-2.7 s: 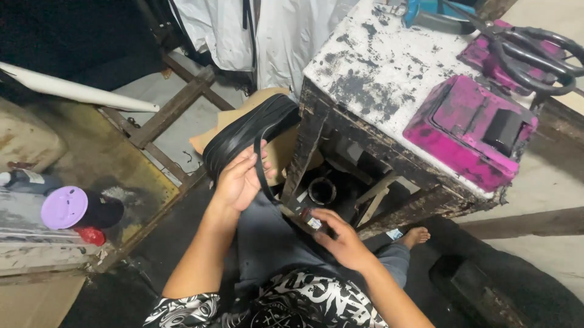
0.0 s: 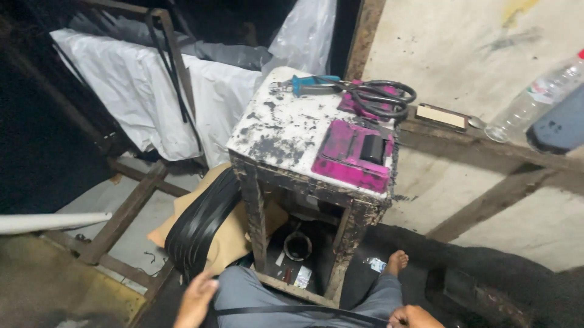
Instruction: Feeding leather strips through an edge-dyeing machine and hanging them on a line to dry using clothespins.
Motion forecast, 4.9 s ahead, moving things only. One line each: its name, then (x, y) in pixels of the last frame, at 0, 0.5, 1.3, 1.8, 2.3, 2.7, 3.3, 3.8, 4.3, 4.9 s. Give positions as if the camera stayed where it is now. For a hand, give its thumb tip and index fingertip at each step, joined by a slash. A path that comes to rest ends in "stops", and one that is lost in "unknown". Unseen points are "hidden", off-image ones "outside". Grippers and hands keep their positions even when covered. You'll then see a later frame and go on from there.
black leather strip: (297, 309) (361, 280) (364, 215) (354, 217) (324, 194) (299, 114) (352, 27) (347, 40) (327, 35) (264, 41)
left hand: (215, 286)/(211, 272) (335, 286)/(340, 285) (294, 239)/(301, 230) (282, 239)/(292, 231) (225, 218)/(233, 208) (205, 133)/(205, 117) (271, 95)/(268, 80) (275, 85)/(278, 71) (251, 78)/(247, 63) (194, 63)/(181, 53)
right hand: (391, 326)/outside (390, 286)/(400, 288) (455, 212)/(450, 187) (446, 207)/(441, 189) (486, 203)/(491, 185) (457, 175)/(452, 161) (407, 136)/(408, 121) (381, 132)/(388, 122) (389, 135)/(391, 119) (384, 135)/(378, 120)

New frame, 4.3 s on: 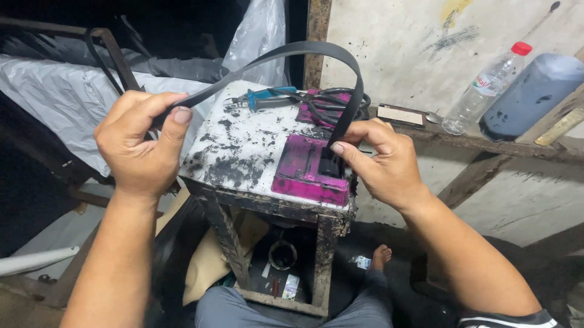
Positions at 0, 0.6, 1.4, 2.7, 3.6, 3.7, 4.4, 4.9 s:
black leather strip: (260, 60) (198, 71) (186, 86) (215, 139) (267, 149) (273, 150) (330, 160) (363, 167)
left hand: (188, 109)/(182, 94) (129, 97)/(113, 89) (120, 107)/(131, 92) (172, 135)/(171, 132) (217, 143)/(219, 139) (224, 146)/(225, 140) (270, 153)/(272, 148) (308, 159)/(310, 154)
right hand: (338, 150)/(338, 135) (334, 151)/(326, 137) (322, 151)/(310, 131) (336, 163)/(323, 155) (390, 172)/(378, 164) (395, 171)/(385, 165) (449, 188)/(441, 179) (487, 197)/(478, 186)

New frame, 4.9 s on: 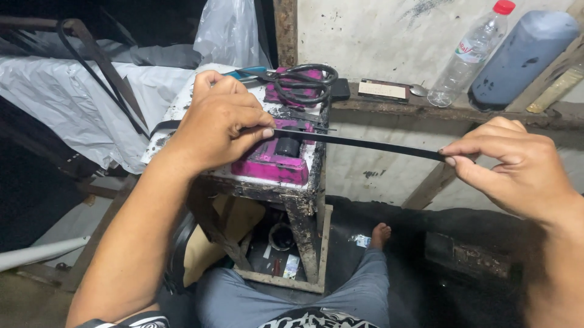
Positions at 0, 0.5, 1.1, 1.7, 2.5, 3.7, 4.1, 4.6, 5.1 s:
black leather strip: (328, 139) (346, 135) (338, 131) (295, 128) (226, 124) (298, 138) (328, 143) (344, 142) (344, 136)
left hand: (271, 133)/(272, 128) (287, 126)/(287, 127) (293, 119)/(298, 122) (267, 122)/(277, 121) (178, 124)/(180, 118) (242, 134)/(243, 132) (268, 136)/(272, 134) (280, 134)/(285, 132) (304, 133)/(312, 131)
right hand: (457, 165)/(448, 155) (483, 166)/(469, 151) (434, 155)/(409, 149) (345, 134)/(324, 122) (321, 135)/(297, 128) (395, 154)/(372, 144) (424, 159)/(404, 150) (441, 159)/(417, 151) (400, 133)/(373, 128)

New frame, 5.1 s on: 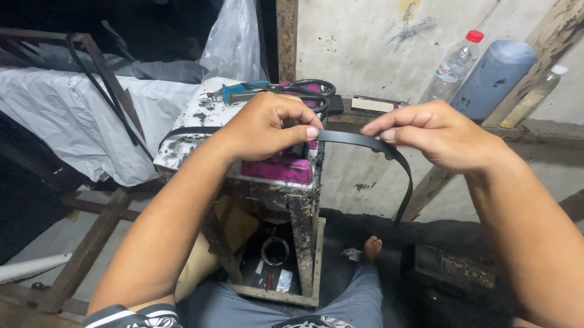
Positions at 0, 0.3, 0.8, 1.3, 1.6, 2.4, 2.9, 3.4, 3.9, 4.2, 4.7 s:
black leather strip: (345, 138) (317, 137) (251, 128) (249, 131) (263, 133) (322, 141) (349, 146) (356, 144) (352, 139) (324, 138) (272, 127)
left hand: (311, 134)/(318, 133) (284, 135)/(295, 129) (190, 128)/(193, 123) (191, 126)/(191, 122) (204, 130)/(205, 125) (259, 136)/(260, 133) (284, 137)/(287, 136) (292, 129)/(295, 129) (317, 133)/(324, 131) (274, 133)/(284, 128) (208, 125)/(207, 122)
right hand: (393, 136)/(370, 132) (363, 140)/(345, 133) (341, 143)/(317, 131) (335, 147)/(313, 136) (349, 148)/(328, 139) (410, 160)/(390, 148) (440, 166)/(418, 154) (440, 165)/(418, 158) (386, 143)/(366, 139) (374, 145)/(356, 139) (351, 143)/(331, 134)

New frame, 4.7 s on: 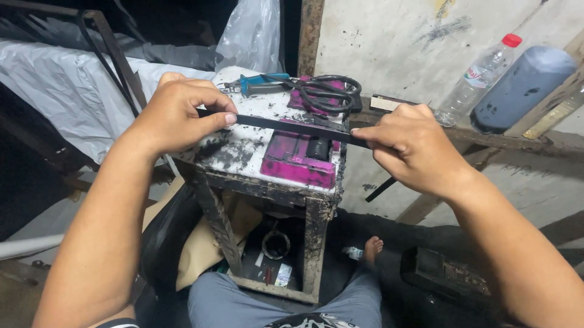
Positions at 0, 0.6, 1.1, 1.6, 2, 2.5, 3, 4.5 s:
black leather strip: (297, 128) (289, 132) (320, 138) (360, 146) (381, 149) (392, 155) (394, 149) (316, 139)
left hand: (229, 122)/(228, 119) (222, 127)/(222, 121) (251, 132)/(255, 126) (289, 135)/(291, 133) (310, 136)/(313, 135) (317, 138)/(317, 136) (327, 133)/(326, 131) (253, 131)/(256, 129)
right hand: (378, 148)/(358, 137) (366, 151)/(346, 141) (397, 157)/(380, 146) (435, 167)/(417, 155) (458, 171)/(438, 157) (459, 174)/(437, 161) (437, 153)/(410, 147) (377, 158)/(356, 144)

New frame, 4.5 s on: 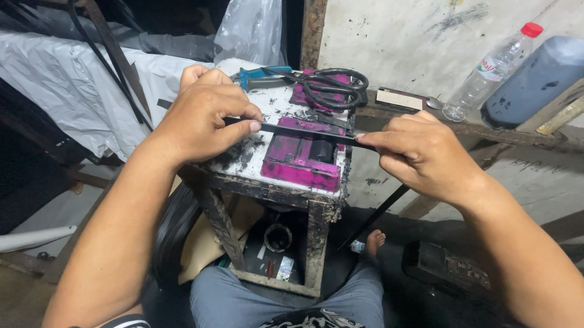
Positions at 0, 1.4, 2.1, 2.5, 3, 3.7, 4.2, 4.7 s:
black leather strip: (319, 136) (399, 152) (426, 148) (375, 142) (326, 132) (318, 137) (349, 141) (390, 148)
left hand: (253, 127)/(256, 125) (320, 136)/(322, 136) (344, 124)/(348, 119) (303, 126)/(308, 120) (240, 121)/(241, 119) (239, 126)/(240, 123) (271, 132)/(269, 131) (303, 136)/(302, 136)
right hand: (384, 156)/(362, 142) (461, 166)/(433, 151) (426, 132)/(399, 125) (406, 148)/(383, 139) (388, 149)/(363, 134) (381, 155)/(358, 141) (413, 157)/(389, 142) (451, 165)/(428, 149)

